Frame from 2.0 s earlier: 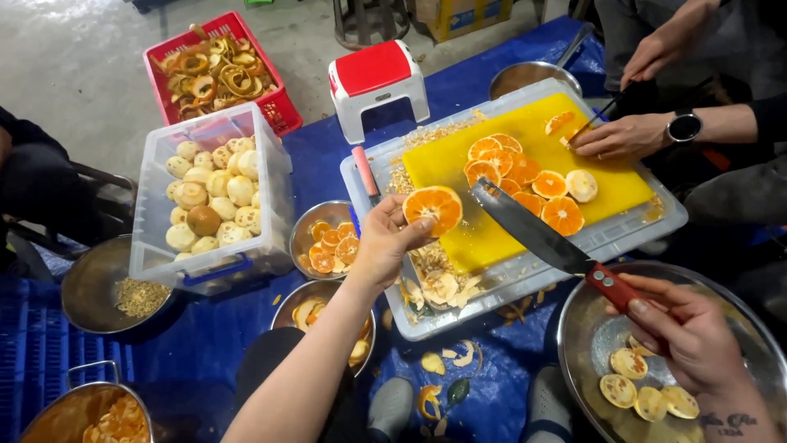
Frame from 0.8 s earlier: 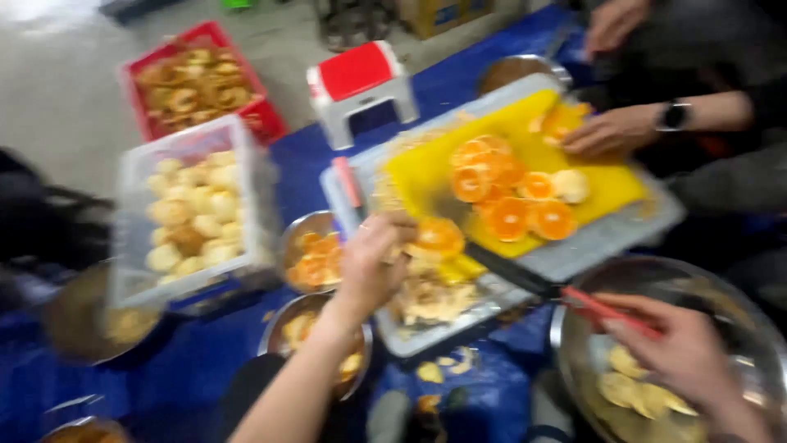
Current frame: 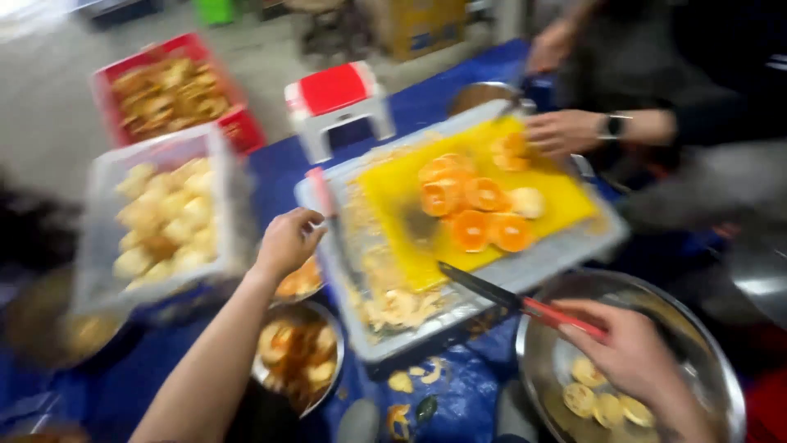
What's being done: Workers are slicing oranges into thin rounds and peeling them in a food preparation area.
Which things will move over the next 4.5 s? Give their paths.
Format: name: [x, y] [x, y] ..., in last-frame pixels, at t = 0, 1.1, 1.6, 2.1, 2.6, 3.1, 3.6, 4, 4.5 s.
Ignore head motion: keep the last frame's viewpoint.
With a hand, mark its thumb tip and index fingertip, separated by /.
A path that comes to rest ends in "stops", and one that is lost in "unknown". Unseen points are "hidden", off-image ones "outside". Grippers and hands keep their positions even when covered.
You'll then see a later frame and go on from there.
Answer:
knife with dark red handle: [516, 302] hidden hidden [443, 242] [238, 405] [245, 424] [227, 421] [225, 418] [220, 420]
whole orange: [160, 244] [160, 244] [162, 256] [165, 273] [190, 412] [182, 416] [205, 408] [220, 411] [250, 415]
left hand: [323, 231]/[325, 227] [173, 274]/[162, 258] [177, 242]/[161, 223] [157, 267]/[165, 261] [145, 398]/[175, 376] [127, 409]/[159, 393] [144, 411]/[185, 382] [173, 405]/[208, 373] [182, 398]/[228, 371]

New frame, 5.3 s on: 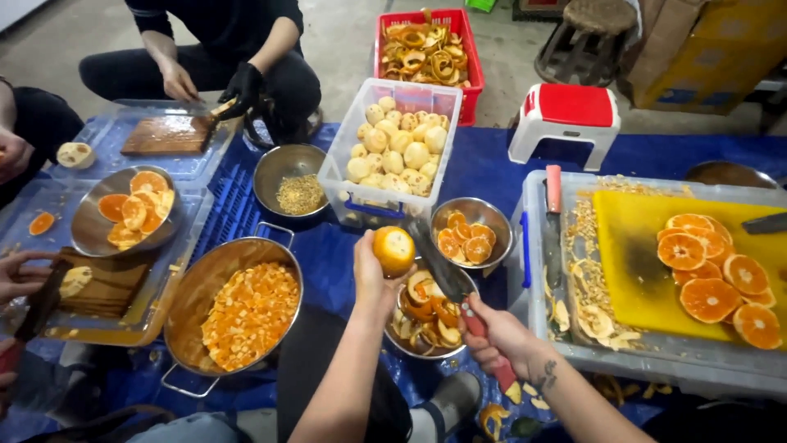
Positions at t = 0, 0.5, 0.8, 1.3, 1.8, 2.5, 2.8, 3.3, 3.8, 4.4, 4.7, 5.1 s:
knife with dark red handle: [462, 299] [467, 268] [461, 270] [465, 274] [474, 275] [481, 273] [479, 282] [496, 287] [494, 277] [492, 280] [492, 284] [482, 283]
whole orange: [393, 250] [425, 247] [429, 253] [431, 256] [452, 264] [463, 278] [455, 266] [456, 273] [475, 285] [472, 278] [473, 285] [457, 270]
left hand: [368, 234]/[376, 236] [450, 274]/[416, 225] [459, 274]/[416, 231] [457, 283]/[420, 238] [470, 294]/[447, 237] [477, 320]/[458, 258] [474, 301]/[450, 244] [478, 313]/[467, 240] [482, 332]/[464, 262] [488, 306]/[475, 256] [489, 313]/[478, 257] [479, 297]/[452, 246]
right hand: [472, 293]/[465, 331] [478, 294]/[485, 245] [470, 297]/[472, 255] [477, 299]/[480, 256] [488, 298]/[493, 250] [497, 300]/[485, 255] [493, 306]/[491, 258] [511, 308]/[503, 260] [510, 307]/[496, 267] [510, 308]/[503, 260] [515, 304]/[499, 264] [500, 307]/[495, 264]

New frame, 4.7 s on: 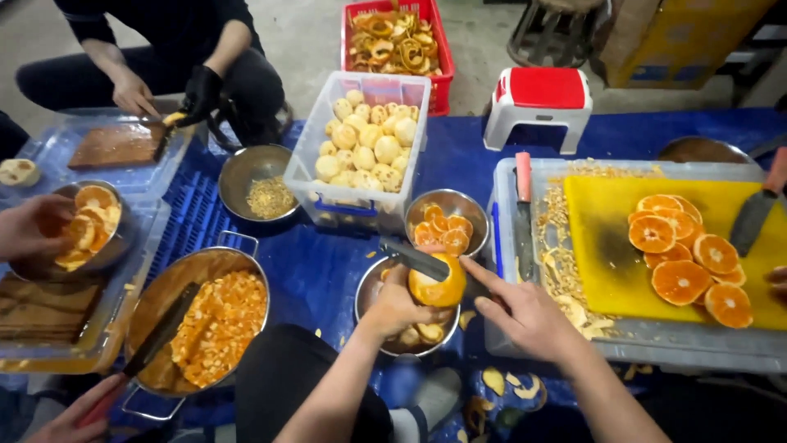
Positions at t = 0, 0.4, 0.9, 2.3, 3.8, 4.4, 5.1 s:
knife with dark red handle: [457, 278] [448, 277] [466, 280] [447, 277] [473, 284] [444, 271] [455, 266]
whole orange: [437, 281] [419, 266] [428, 277] [424, 274] [426, 285] [421, 276] [431, 281]
left hand: [453, 309]/[441, 251] [443, 292]/[414, 241] [446, 308]/[434, 253] [449, 294]/[428, 247] [447, 315]/[438, 242] [457, 293]/[425, 236] [461, 308]/[427, 244]
right hand: [480, 298]/[465, 256] [467, 301]/[461, 256] [486, 300]/[476, 254] [464, 299]/[458, 257] [499, 303]/[480, 260] [465, 304]/[453, 263] [479, 296]/[460, 257]

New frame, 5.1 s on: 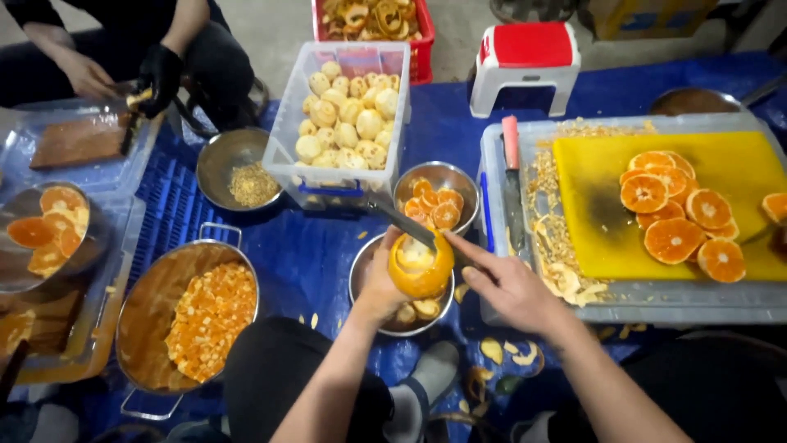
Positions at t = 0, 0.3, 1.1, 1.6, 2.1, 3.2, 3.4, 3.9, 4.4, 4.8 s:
knife with dark red handle: [443, 246] [414, 249] [437, 255] [431, 253] [443, 262] [446, 260] [443, 256] [433, 254] [443, 258] [445, 255]
whole orange: [419, 262] [406, 244] [402, 252] [409, 255] [399, 256] [405, 254] [401, 258] [408, 263] stops
left hand: [451, 288]/[414, 225] [439, 274]/[405, 227] [441, 287]/[405, 220] [443, 290]/[414, 225] [433, 283]/[409, 221] [434, 272]/[409, 236] [406, 251]/[396, 238] [412, 255]/[415, 245] [431, 271]/[420, 232] [421, 286]/[411, 235]
right hand: [468, 274]/[448, 236] [438, 280]/[424, 240] [461, 286]/[446, 240] [450, 281]/[434, 241] [465, 288]/[449, 245] [471, 289]/[462, 240] [472, 285]/[462, 237] [455, 279]/[439, 243] [463, 285]/[453, 239] [468, 287]/[454, 240]

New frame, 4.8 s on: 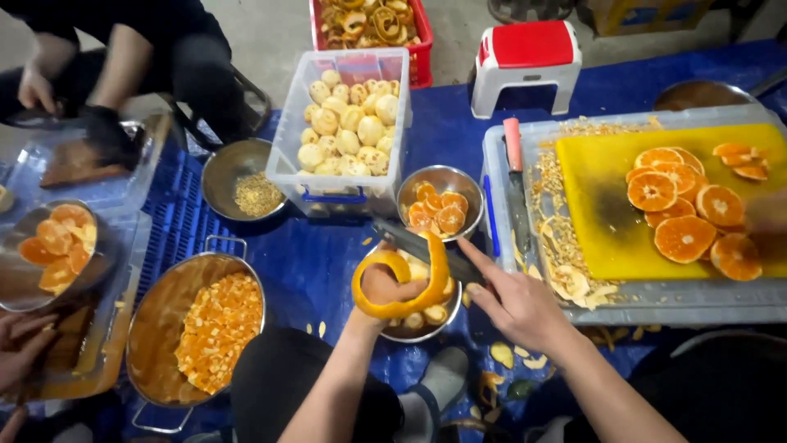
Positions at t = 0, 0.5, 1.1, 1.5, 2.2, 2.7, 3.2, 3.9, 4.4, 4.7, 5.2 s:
knife with dark red handle: [449, 260] [440, 260] [453, 265] [457, 266] [461, 269] [456, 268] [449, 266] [468, 274] [454, 273] [443, 267] [468, 274]
whole orange: [414, 265] [424, 265] [418, 262] [423, 265] [413, 261] [425, 265] [431, 272] [420, 262] [431, 274] [426, 269] [418, 262]
left hand: [426, 291]/[415, 240] [450, 277]/[434, 236] [431, 278]/[414, 218] [441, 294]/[429, 226] [441, 284]/[425, 229] [438, 294]/[424, 231] [445, 300]/[440, 233] [441, 294]/[428, 229] [452, 308]/[447, 233] [452, 295]/[439, 236] [439, 291]/[428, 227]
right hand: [474, 291]/[458, 245] [467, 289]/[446, 254] [482, 293]/[464, 249] [479, 289]/[460, 247] [488, 294]/[470, 250] [487, 294]/[467, 251] [478, 288]/[454, 256] [491, 293]/[472, 253] [482, 293]/[459, 256] [477, 290]/[454, 255] [492, 298]/[475, 250]

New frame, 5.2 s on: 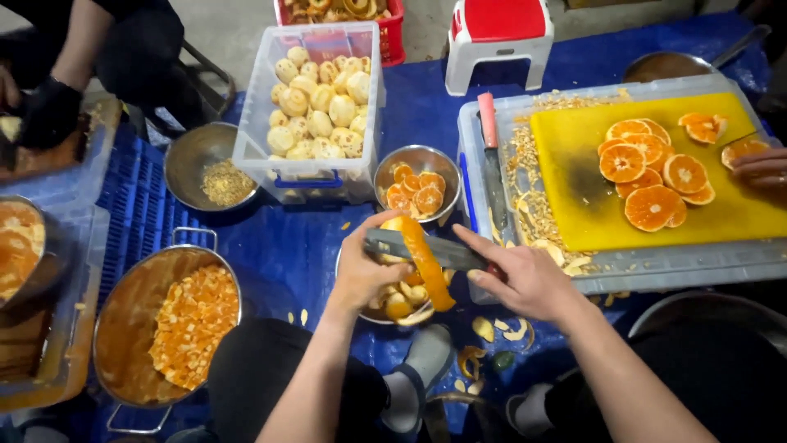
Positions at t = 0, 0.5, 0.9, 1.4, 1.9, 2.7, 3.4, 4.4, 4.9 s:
knife with dark red handle: [448, 252] [433, 246] [423, 254] [443, 252] [430, 244] [442, 256] [431, 249] [433, 237] [418, 243]
whole orange: [396, 244] [413, 256] [408, 251] [398, 243] [412, 255] [403, 245] [417, 255] [409, 246] [404, 256]
left hand: [419, 272]/[406, 207] [435, 287]/[427, 213] [425, 273]/[414, 218] [417, 266]/[397, 212] [429, 289]/[412, 233] [418, 272]/[402, 210] [432, 283]/[416, 221] [430, 273]/[403, 219] [413, 262]/[397, 223]
right hand: [472, 275]/[453, 228] [463, 269]/[439, 233] [453, 274]/[428, 238] [463, 275]/[446, 232] [457, 275]/[435, 236] [465, 282]/[448, 238] [459, 276]/[436, 238] [460, 272]/[443, 233] [451, 273]/[426, 236]

